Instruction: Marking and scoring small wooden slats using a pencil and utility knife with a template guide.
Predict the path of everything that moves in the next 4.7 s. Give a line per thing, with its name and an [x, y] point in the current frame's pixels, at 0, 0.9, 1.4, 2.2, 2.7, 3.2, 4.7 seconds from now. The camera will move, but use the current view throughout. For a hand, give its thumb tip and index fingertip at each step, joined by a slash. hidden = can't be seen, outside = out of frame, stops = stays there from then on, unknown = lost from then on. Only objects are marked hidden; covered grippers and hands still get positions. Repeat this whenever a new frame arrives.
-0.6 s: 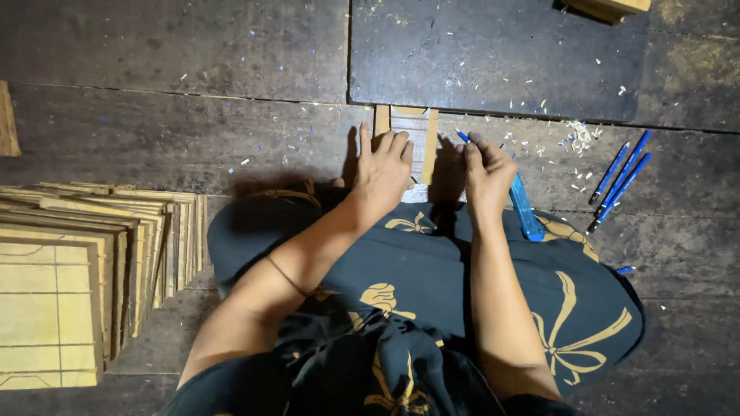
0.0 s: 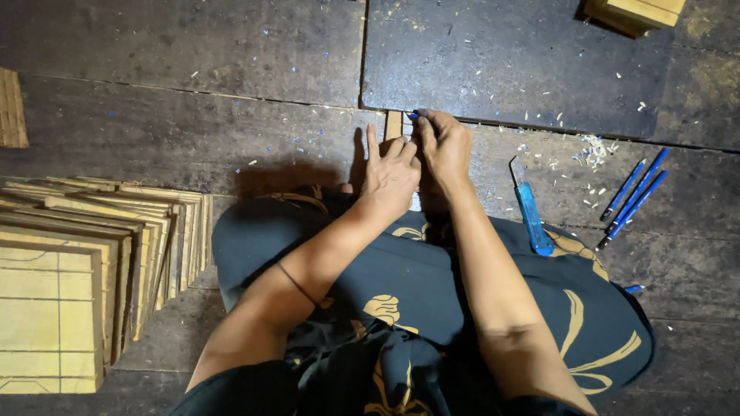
blue pencil: [417, 117] hidden hidden [424, 198] [427, 190] [423, 199] hidden
metal template guide: [413, 148] [416, 151] [416, 149] [424, 156] [428, 151] [423, 155] [431, 145]
left hand: [414, 188]/[414, 163] [407, 178]/[417, 164] [407, 173]/[418, 160] [413, 161]/[423, 160] [417, 161]/[423, 162] [411, 152]/[414, 142] [396, 156]/[387, 142]
right hand: [422, 119]/[418, 113] [436, 123]/[432, 125] [445, 123]/[446, 124] [427, 201]/[425, 193] [421, 205]/[421, 201] [425, 210]/[422, 205] [414, 162]/[457, 142]

